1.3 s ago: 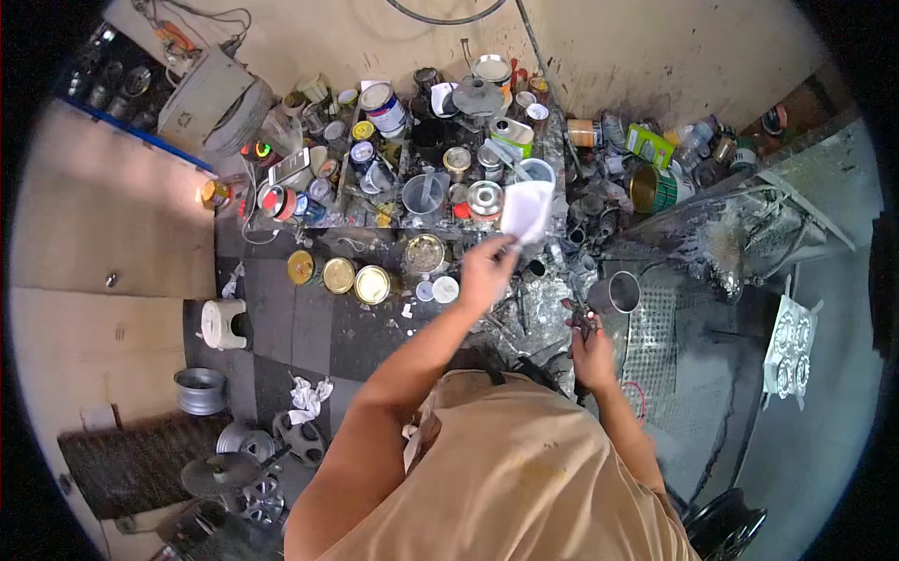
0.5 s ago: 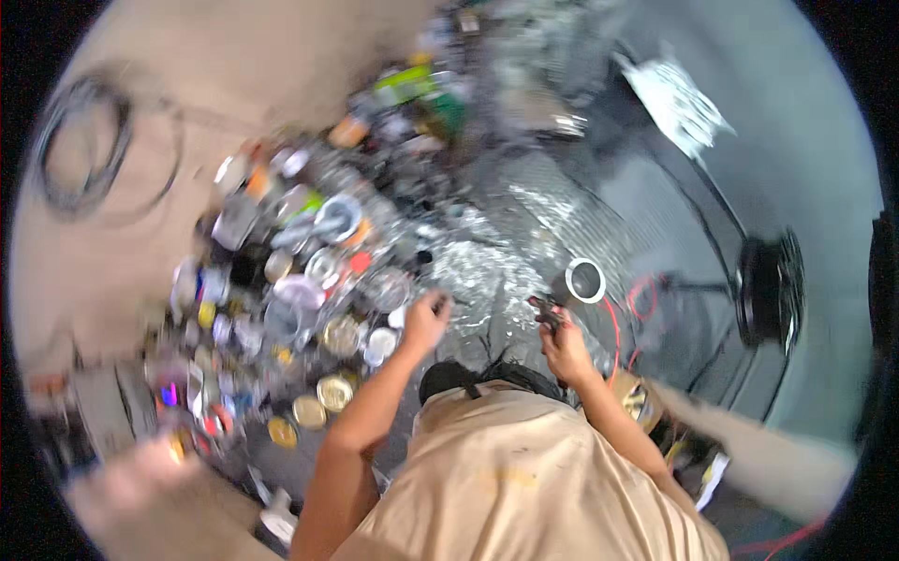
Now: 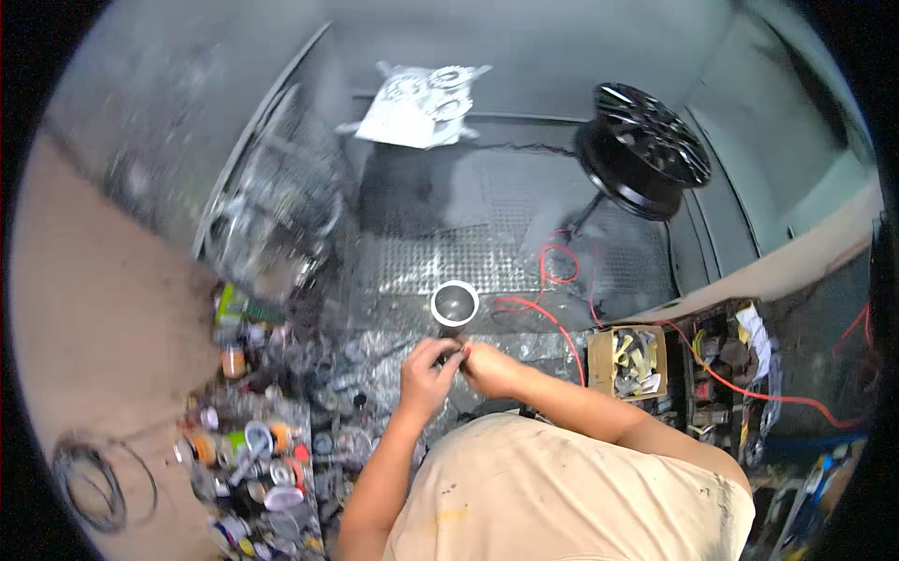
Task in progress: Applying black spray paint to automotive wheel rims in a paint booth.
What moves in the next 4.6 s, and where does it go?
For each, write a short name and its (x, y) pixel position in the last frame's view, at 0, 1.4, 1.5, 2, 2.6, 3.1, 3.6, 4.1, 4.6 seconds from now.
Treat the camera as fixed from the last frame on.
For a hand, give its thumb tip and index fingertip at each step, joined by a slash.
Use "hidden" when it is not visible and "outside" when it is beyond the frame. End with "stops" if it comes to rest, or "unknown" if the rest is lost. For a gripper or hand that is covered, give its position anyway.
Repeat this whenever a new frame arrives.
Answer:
paint spray gun with metal cup: (454, 325) (648, 191) (645, 193) (641, 192) (623, 170) (740, 162) (648, 230) (568, 232) (566, 195)
left hand: (460, 356)/(456, 349) (629, 184)/(638, 180) (621, 187)/(632, 185) (622, 172)/(633, 167) (614, 120)/(620, 120) (567, 210)/(574, 216) (647, 230)/(655, 205) (574, 236)/(574, 229) (571, 195)/(571, 190)
right hand: (464, 369)/(457, 362) (605, 198)/(612, 193) (602, 198)/(608, 194) (606, 201)/(615, 204) (602, 168)/(605, 169) (722, 164)/(722, 164) (630, 248)/(636, 239) (559, 250)/(558, 244) (555, 211)/(556, 202)

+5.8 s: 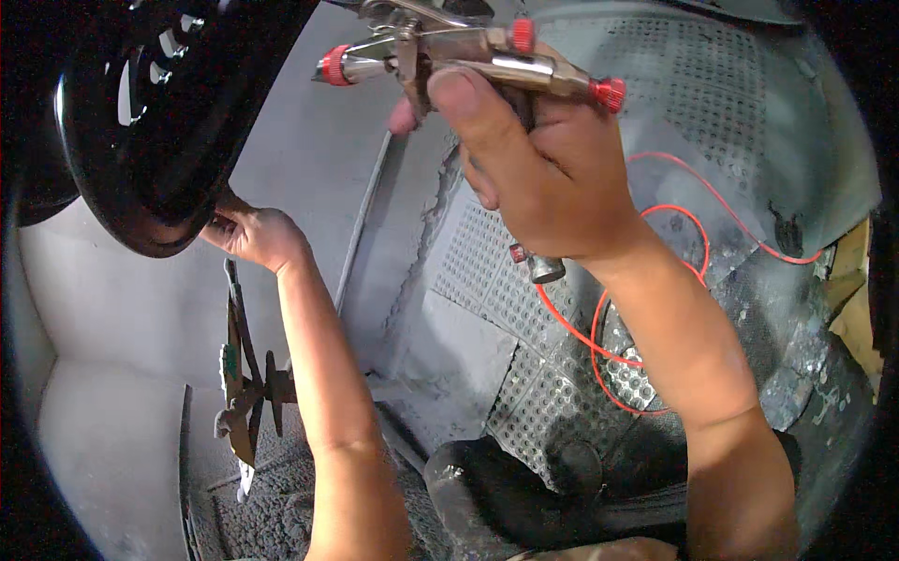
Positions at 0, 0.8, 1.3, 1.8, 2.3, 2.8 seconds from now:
paint spray gun with metal cup: (457, 56) (458, 48) (443, 38) (455, 48) (448, 37) (460, 46)
glossy black wheel rim: (155, 112) (152, 119) (133, 120) (124, 132) (122, 123) (133, 118)
left hand: (213, 204)/(208, 195) (192, 274)/(194, 222) (181, 294)/(175, 238) (173, 293)/(172, 245) (174, 302)/(166, 268) (180, 289)/(182, 247)
right hand: (418, 121)/(409, 114) (418, 87)/(407, 66) (403, 81)/(410, 92) (407, 107)/(419, 92) (393, 80)/(415, 71) (414, 85)/(432, 82)

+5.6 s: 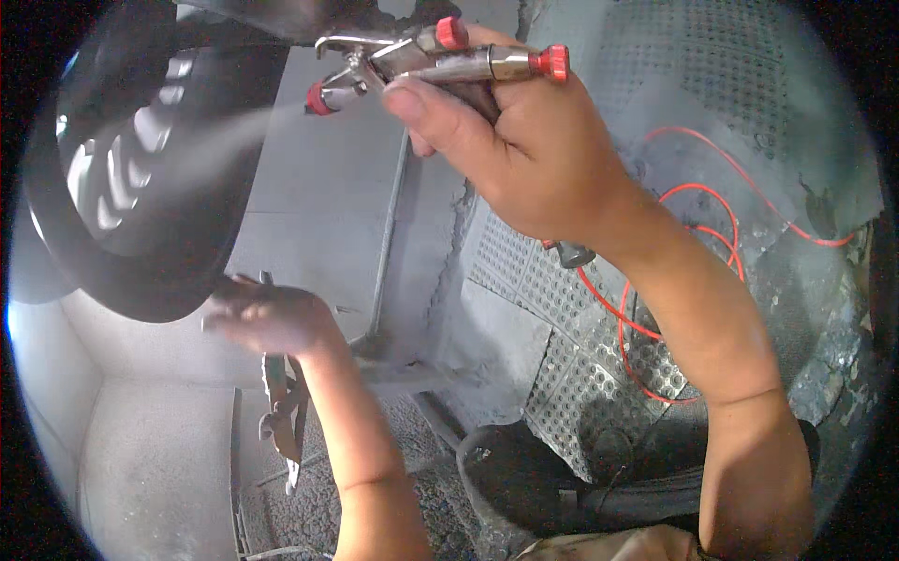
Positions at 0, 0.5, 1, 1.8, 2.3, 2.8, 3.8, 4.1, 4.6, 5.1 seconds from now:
paint spray gun with metal cup: (414, 63) (421, 40) (407, 112) (397, 123) (389, 122) (371, 111) (377, 145) (355, 127) (367, 115) (371, 119)
glossy black wheel rim: (148, 161) (136, 162) (145, 185) (139, 186) (141, 170) (127, 152) (132, 171) (132, 186) (147, 172) (135, 176)
left hand: (196, 348)/(190, 294) (199, 385)/(180, 307) outside/(133, 492) (227, 432)/(167, 339) (244, 556)/(150, 433) (206, 467)/(162, 348) (206, 367)/(191, 310) outside/(146, 482) (229, 522)/(202, 376) (201, 392)/(176, 310)
right hand: (380, 108)/(395, 109) (396, 98)/(393, 83) (405, 151)/(414, 151) (391, 176)/(408, 166) (379, 172)/(393, 144) (370, 164)/(391, 139) (367, 196)/(386, 159) (349, 175)/(370, 148) (345, 181)/(356, 135) (341, 174)/(351, 137)

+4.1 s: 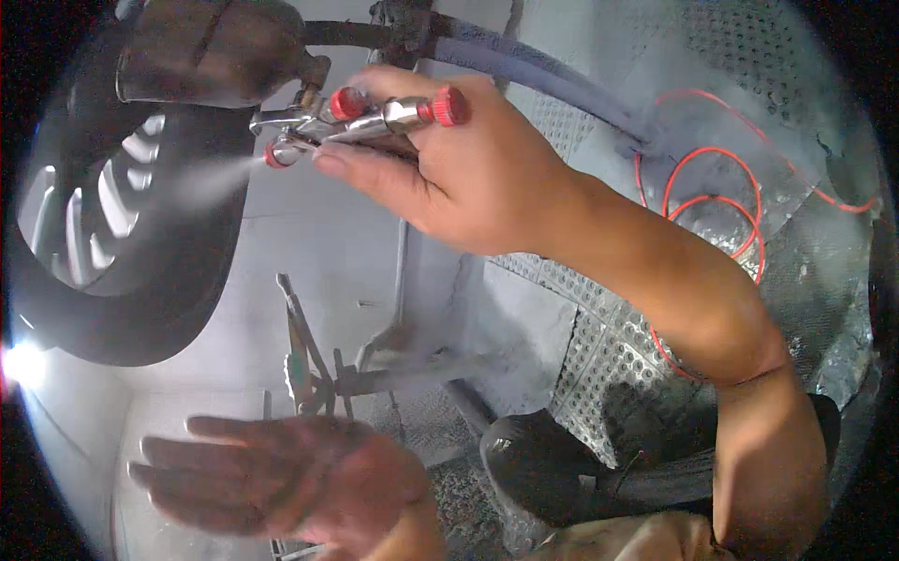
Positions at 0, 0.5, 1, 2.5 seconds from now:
paint spray gun with metal cup: (334, 119) (345, 104) (345, 108) (395, 69)
glossy black wheel rim: (124, 210) (132, 196) (132, 198) (146, 175)
left hand: outside/(160, 493) (241, 527)/(197, 390) (215, 401)/(187, 322) (224, 313)/(223, 268)
right hand: (333, 170)/(354, 139) (327, 176)/(338, 127) (318, 170)/(330, 129) (377, 116)/(383, 75)

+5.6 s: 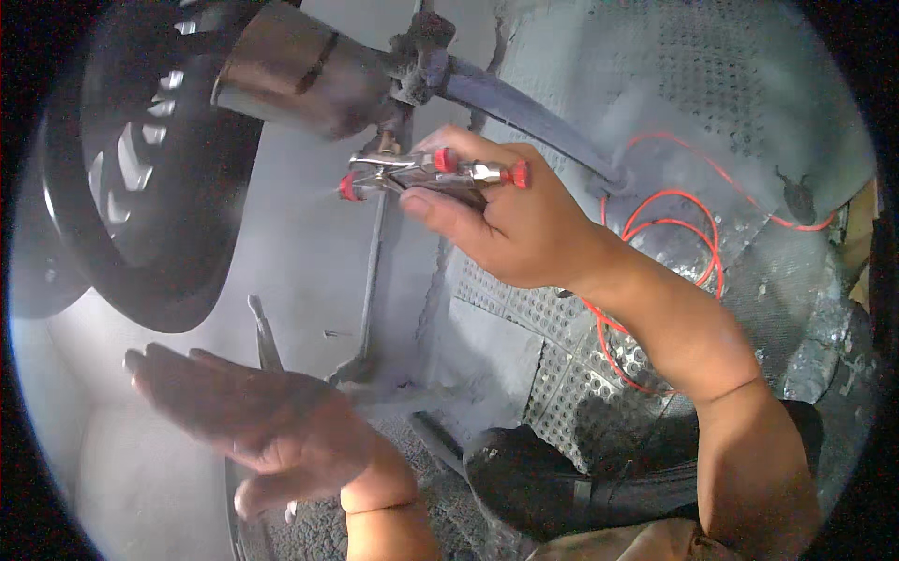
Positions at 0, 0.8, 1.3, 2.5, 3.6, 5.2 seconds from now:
glossy black wheel rim: (140, 168) (110, 122) (173, 84) (38, 234) (27, 272) (116, 83)

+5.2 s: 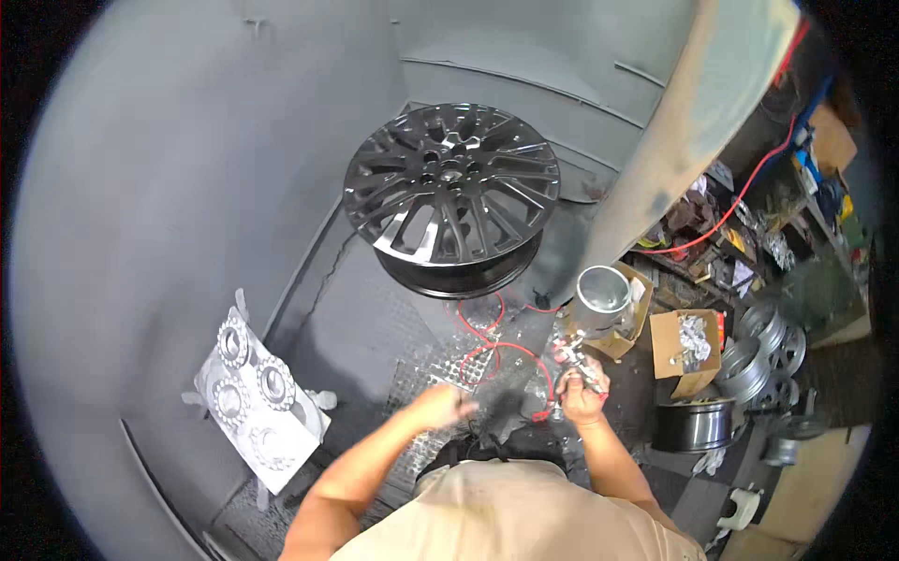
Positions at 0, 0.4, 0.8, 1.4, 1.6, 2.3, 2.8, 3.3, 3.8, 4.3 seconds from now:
paint spray gun with metal cup: (582, 344) (527, 365) (557, 391) (573, 378) (575, 374) (532, 391) (520, 397) (547, 372) (577, 326) (595, 319)
left hand: (476, 415)/(464, 415) (546, 390)/(511, 324) (592, 373)/(550, 353) (604, 360)/(569, 347) (605, 360)/(571, 344) (561, 393)/(527, 362) (543, 408)/(517, 373) (564, 383)/(535, 334) (565, 346)/(571, 334) (570, 331)/(574, 314)
right hand: (574, 369)/(573, 359) (531, 407)/(528, 389) (567, 426)/(566, 408) (579, 423)/(579, 406) (578, 422)/(579, 404) (525, 427)/(526, 417) (509, 428)/(506, 425) (535, 408)/(531, 401) (564, 362)/(562, 348) (586, 353)/(580, 342)

